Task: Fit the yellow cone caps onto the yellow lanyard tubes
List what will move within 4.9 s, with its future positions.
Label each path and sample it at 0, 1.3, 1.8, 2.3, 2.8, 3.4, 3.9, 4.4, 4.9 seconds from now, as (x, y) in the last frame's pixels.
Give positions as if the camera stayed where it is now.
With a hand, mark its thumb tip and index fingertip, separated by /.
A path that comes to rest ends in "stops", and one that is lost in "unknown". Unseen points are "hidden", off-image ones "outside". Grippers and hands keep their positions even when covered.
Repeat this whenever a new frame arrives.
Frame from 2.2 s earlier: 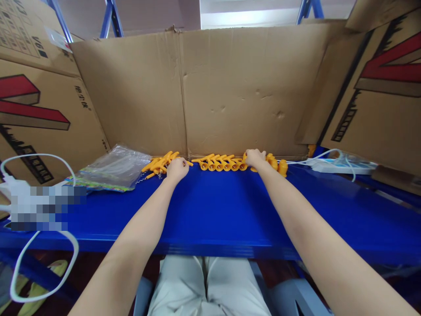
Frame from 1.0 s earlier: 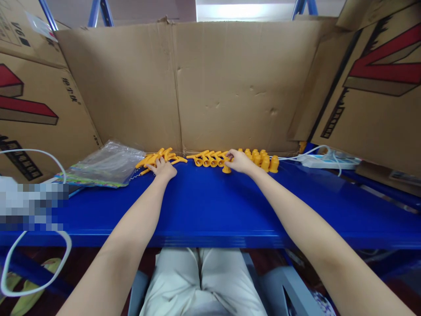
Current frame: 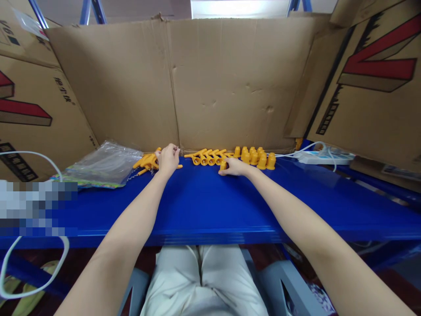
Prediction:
yellow cone cap: (224, 167) (213, 167) (212, 167) (212, 167) (214, 165) stops
yellow lanyard tube: (168, 158) (193, 164) (195, 166) (193, 168) (196, 165) stops
left hand: (177, 150)/(178, 151) (195, 168)/(195, 168) (196, 170)/(197, 168) (188, 171)/(192, 164) (195, 169)/(195, 165) (194, 170)/(195, 167) (196, 169)/(197, 165) stops
right hand: (220, 174)/(223, 171) (213, 171)/(210, 166) (212, 171)/(210, 168) (211, 171)/(209, 167) (214, 169)/(210, 165) (216, 172)/(214, 161) (217, 154)/(220, 171) (215, 160)/(219, 169) (216, 155)/(218, 169)

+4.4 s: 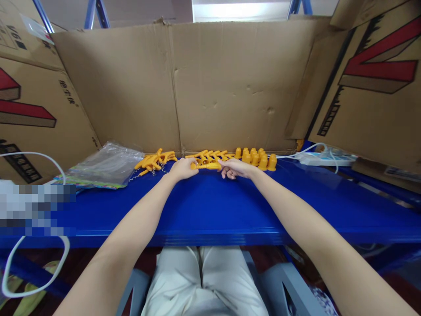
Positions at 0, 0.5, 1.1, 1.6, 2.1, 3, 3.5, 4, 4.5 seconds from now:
yellow cone cap: (214, 166) (215, 165) (214, 165) (214, 164) (215, 164) (232, 148) (231, 156) (233, 158) (236, 160)
yellow lanyard tube: (199, 166) (198, 165) (198, 165) (198, 165) (199, 165) (220, 144) (222, 150) stops
left hand: (196, 170)/(196, 166) (200, 170)/(197, 165) (202, 169)/(197, 165) (202, 169)/(196, 165) (202, 169)/(197, 164) (201, 167)/(201, 155) (201, 169)/(201, 160) stops
right hand: (216, 161)/(220, 170) (217, 156)/(219, 170) (217, 155)/(220, 170) (217, 156)/(220, 170) (218, 154)/(219, 169) (233, 145)/(235, 145) (229, 159)/(224, 151) (227, 163)/(226, 146) (246, 158)/(244, 148)

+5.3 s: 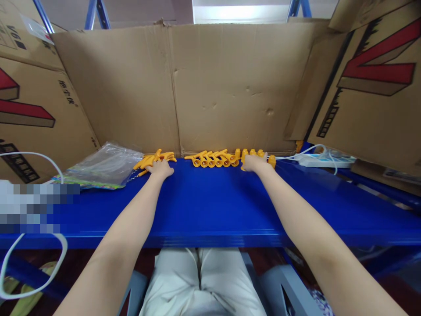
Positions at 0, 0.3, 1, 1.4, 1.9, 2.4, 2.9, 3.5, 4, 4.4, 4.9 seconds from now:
yellow cone cap: (245, 165) (237, 168) (218, 166) (211, 168) (215, 167) stops
yellow lanyard tube: hidden (159, 157) (173, 149) (186, 155) (188, 156) (191, 158) (198, 161) (197, 161) (196, 163) stops
left hand: (172, 169)/(168, 163) (168, 164)/(164, 158) (177, 157)/(184, 152) (189, 161)/(195, 158) (191, 162)/(197, 158) (195, 163)/(200, 159) (198, 166)/(206, 159) (196, 164)/(204, 164) (194, 167)/(198, 160) (194, 169)/(196, 165) (195, 170)/(196, 166)
right hand: (241, 165)/(242, 153) (228, 161)/(231, 156) (220, 171)/(217, 166) (211, 172)/(210, 168) (216, 171)/(217, 168) (215, 170)/(213, 166) (212, 172)/(210, 168) (209, 172)/(210, 170) (212, 172)/(210, 167) (213, 170)/(210, 161) (215, 166)/(221, 168)

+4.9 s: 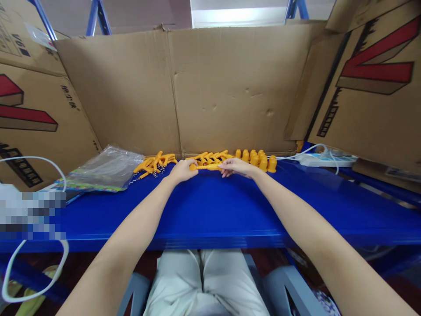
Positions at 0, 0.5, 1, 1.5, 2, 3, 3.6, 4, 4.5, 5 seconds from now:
right hand: (216, 167)/(222, 169) (217, 157)/(222, 166) (217, 167)/(220, 163) (215, 162)/(220, 167) (217, 156)/(219, 168) (215, 157)/(219, 169) (214, 162)/(215, 167) stops

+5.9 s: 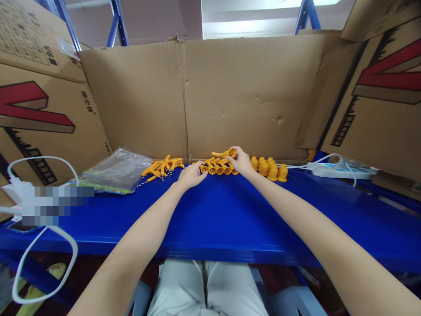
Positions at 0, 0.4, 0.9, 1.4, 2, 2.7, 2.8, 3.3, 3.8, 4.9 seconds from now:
yellow cone cap: (231, 153) (231, 163) (232, 165) (232, 165) (232, 165) hidden hidden hidden hidden hidden
yellow cone cap: (247, 161) (247, 161) (247, 161) (246, 160) (247, 158) (231, 177) (230, 178) (228, 177) (228, 176) (223, 177)
yellow lanyard tube: hidden hidden hidden hidden hidden (165, 163) (165, 162) (180, 158) (192, 174) (197, 167)
left hand: (206, 173)/(205, 166) (206, 173)/(205, 169) (205, 174)/(206, 171) (205, 175)/(207, 174) (204, 174)/(205, 174) (175, 172)/(168, 165) (174, 170)/(169, 165) (180, 160)/(177, 157) (190, 178)/(191, 171) (198, 164)/(194, 160)
right hand: (227, 156)/(229, 150) (232, 167)/(229, 160) (247, 155)/(244, 151) (248, 164)/(243, 158) (251, 156)/(249, 154) (229, 177)/(230, 173) (227, 180)/(228, 175) (223, 182)/(227, 179) (223, 181)/(225, 177) (222, 180)/(220, 175)

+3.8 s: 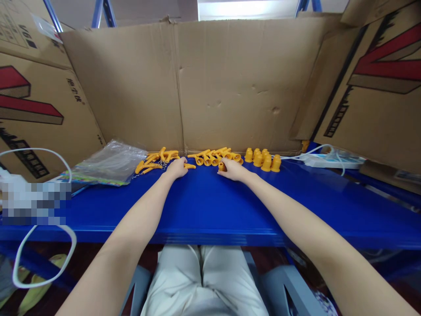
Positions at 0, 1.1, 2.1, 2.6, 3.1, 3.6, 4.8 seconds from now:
yellow lanyard tube: (187, 166) (192, 159) (199, 163) stops
left hand: (186, 170)/(187, 163) (193, 155)/(189, 152) (203, 168)/(200, 158) (200, 169)/(200, 166) stops
right hand: (218, 172)/(220, 168) (217, 171)/(215, 167) (218, 169)/(216, 163) (216, 168)/(212, 162) (218, 170)/(216, 159) (220, 153)/(223, 168) (221, 153)/(223, 168)

